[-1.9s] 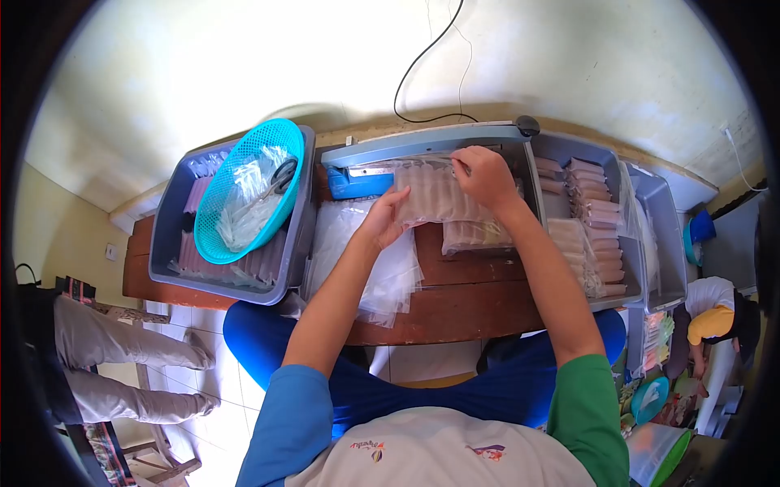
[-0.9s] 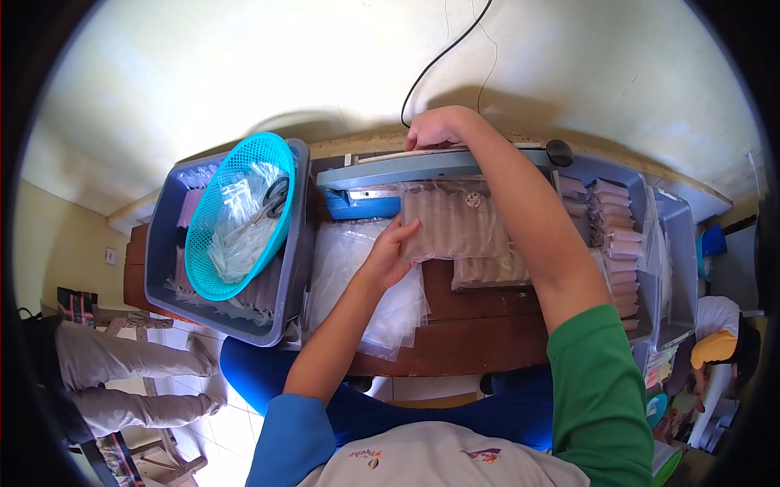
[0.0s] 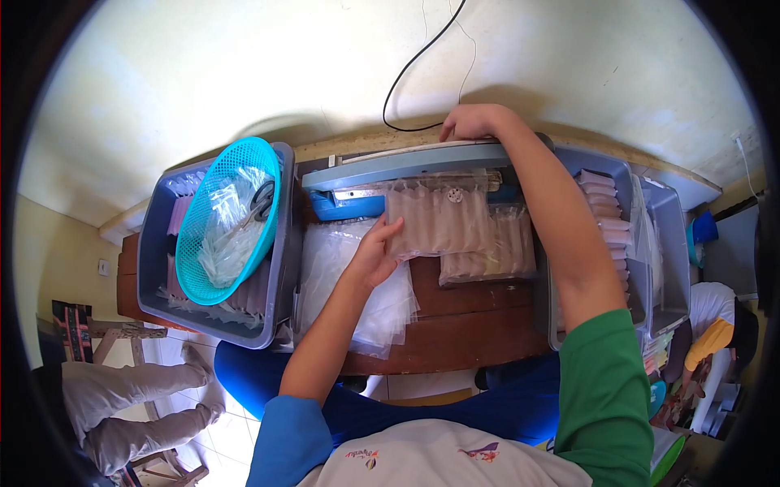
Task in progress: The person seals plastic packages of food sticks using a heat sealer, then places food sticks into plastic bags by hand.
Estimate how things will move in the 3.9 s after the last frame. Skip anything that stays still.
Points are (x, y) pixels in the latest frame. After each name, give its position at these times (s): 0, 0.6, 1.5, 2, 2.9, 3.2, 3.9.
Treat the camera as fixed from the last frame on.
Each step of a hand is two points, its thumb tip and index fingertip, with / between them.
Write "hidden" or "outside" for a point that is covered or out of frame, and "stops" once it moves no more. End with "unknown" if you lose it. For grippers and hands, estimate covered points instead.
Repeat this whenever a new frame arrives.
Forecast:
right hand: (453, 143)/(443, 139) (513, 153)/(528, 128) (479, 203)/(498, 191) (480, 200)/(494, 185) (520, 190)/(531, 153) stops

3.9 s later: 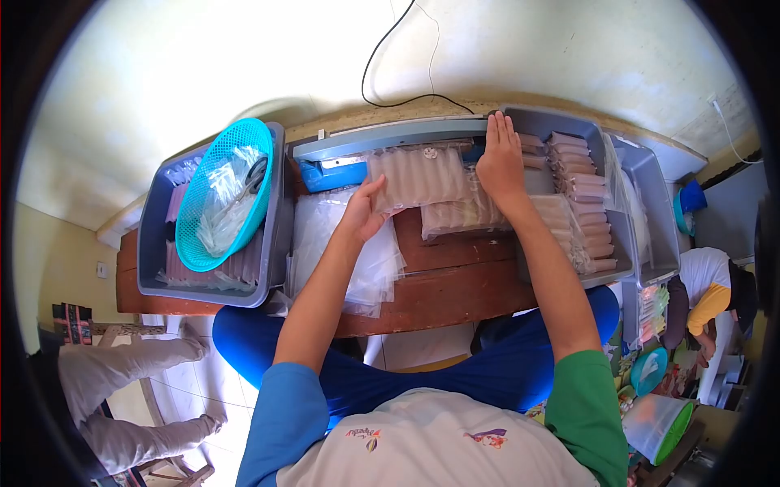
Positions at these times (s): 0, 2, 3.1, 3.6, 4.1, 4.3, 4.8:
clear package of food sticks: (416, 177) hidden (417, 175) (419, 175) (417, 173) (416, 172) (422, 200)
right hand: (492, 148)/(494, 116) (493, 144)/(494, 115) (497, 148)/(496, 110) (465, 162)/(475, 149) (443, 163)/(452, 153) (444, 157)/(445, 148) (456, 206)/(458, 183)

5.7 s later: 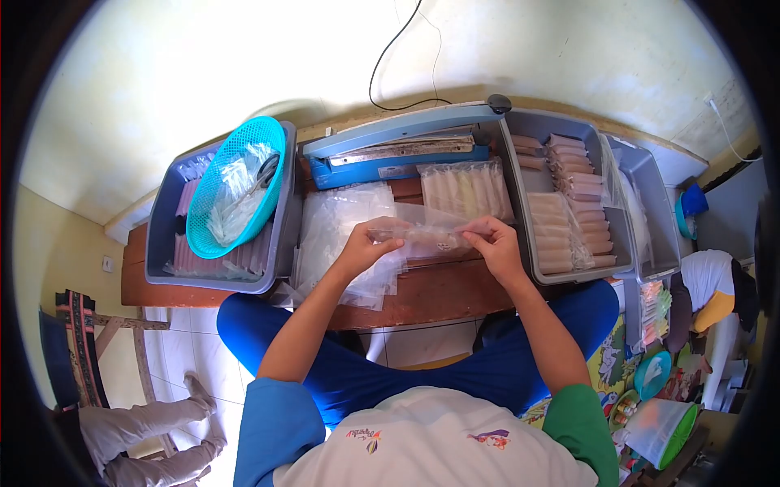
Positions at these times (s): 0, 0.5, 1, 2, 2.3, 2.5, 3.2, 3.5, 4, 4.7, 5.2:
clear package of food sticks: (428, 237) (429, 238) (430, 239) (428, 232) (428, 230) (431, 231) (447, 208) (454, 193) stops
left hand: (402, 244)/(407, 227) (390, 235)/(397, 232) (387, 235)/(386, 219) (398, 248)/(372, 203) (397, 246)/(382, 212) (404, 249)/(396, 225) (418, 204)/(412, 188) (429, 178)/(408, 161) (436, 173)/(423, 159) (442, 172)/(433, 159) (439, 166)/(435, 161)
right hand: (465, 235)/(465, 229) (469, 229)/(469, 220) (470, 232)/(470, 219) (459, 242)/(471, 210) (455, 247)/(465, 222) (455, 247)/(462, 224) (483, 193)/(492, 167) (491, 171)/(495, 146) (492, 166)/(494, 157) (476, 166)/(480, 163) (471, 161)/(479, 168)

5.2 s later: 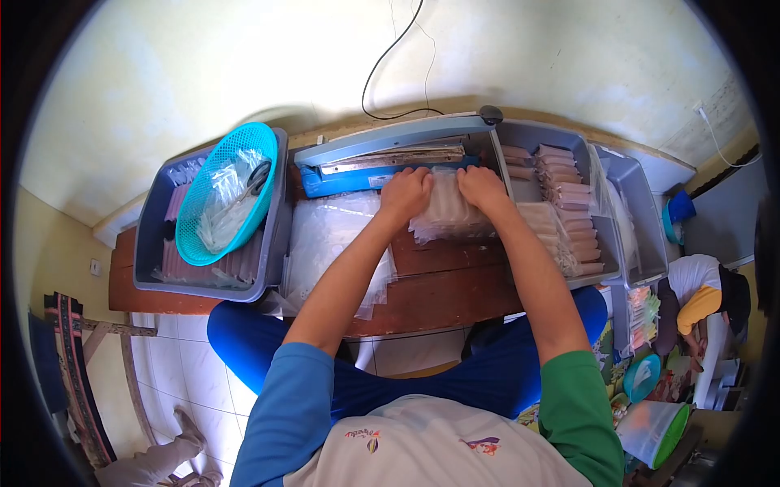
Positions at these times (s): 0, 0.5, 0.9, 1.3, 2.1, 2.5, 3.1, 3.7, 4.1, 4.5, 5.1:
clear plastic bag: hidden hidden hidden hidden hidden (345, 246) (345, 246) (345, 246) (345, 245) (344, 243) (368, 241)
left hand: (430, 176)/(426, 171) (427, 173)/(403, 161) (436, 201)/(420, 175) (438, 200)/(423, 175) (459, 245)/(453, 211) (440, 259)/(440, 232) (348, 284)/(348, 261) (348, 268)/(348, 265) (351, 263)/(346, 248) (350, 255)/(345, 249) (360, 260)/(360, 256)
right hand: (462, 171)/(469, 178) (463, 168)/(476, 169) (455, 185)/(469, 163) (460, 187)/(470, 167) (484, 242)/(485, 225) (458, 259)/(458, 246) (392, 272)/(384, 266) (377, 262)/(374, 258) (376, 254)/(375, 251) (376, 243)/(376, 237) (401, 248)/(396, 238)

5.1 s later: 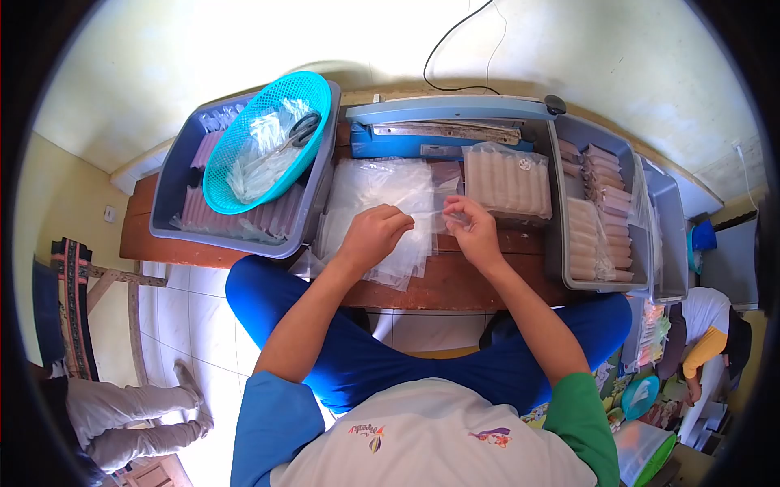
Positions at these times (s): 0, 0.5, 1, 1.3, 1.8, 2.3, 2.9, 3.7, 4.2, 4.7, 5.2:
single wrapped food stick: (570, 168) (570, 168) (570, 168) (570, 168) (570, 168) (570, 168) (571, 166) (585, 169) (581, 187) (503, 214) (469, 234)
left hand: (408, 227)/(409, 224) (403, 240)/(404, 236) (408, 254)/(412, 244) (415, 255)/(416, 242) (530, 209)/(529, 197) (571, 173)/(570, 169) (556, 174)/(551, 171) (575, 172)/(576, 164) (579, 193)/(580, 178) (491, 225)/(489, 205) (407, 262)/(410, 247)
right hand: (450, 221)/(447, 210) (433, 251)/(437, 232) (454, 244)/(452, 235) (458, 242)/(456, 234) (563, 212)/(564, 207) (584, 173)/(584, 169) (575, 181)/(571, 176) (588, 171)/(584, 164) (602, 181)/(597, 175) (502, 225)/(494, 213) (469, 235)/(464, 231)

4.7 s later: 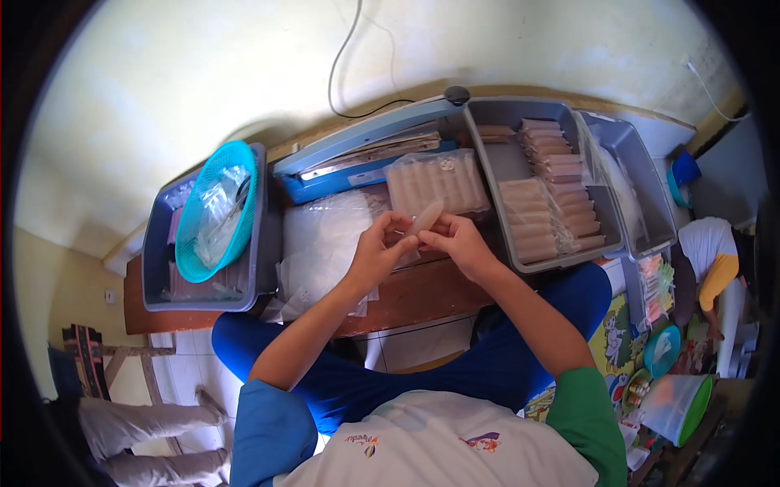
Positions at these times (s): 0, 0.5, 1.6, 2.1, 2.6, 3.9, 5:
single wrapped food stick: (423, 223) (403, 250) (387, 274) (387, 270) (371, 274) (317, 248) (313, 241)
left hand: (413, 237)/(409, 219) (357, 290)/(356, 275) (361, 271)/(351, 267) (368, 268)/(361, 264) (364, 268)/(361, 263) (349, 269)/(344, 263) (344, 267)/(339, 264)
right hand: (422, 234)/(416, 224) (403, 251)/(399, 248) (402, 285)/(391, 266) (398, 282)/(393, 262) (374, 288)/(371, 263) (340, 277)/(325, 250) (333, 263)/(319, 233)

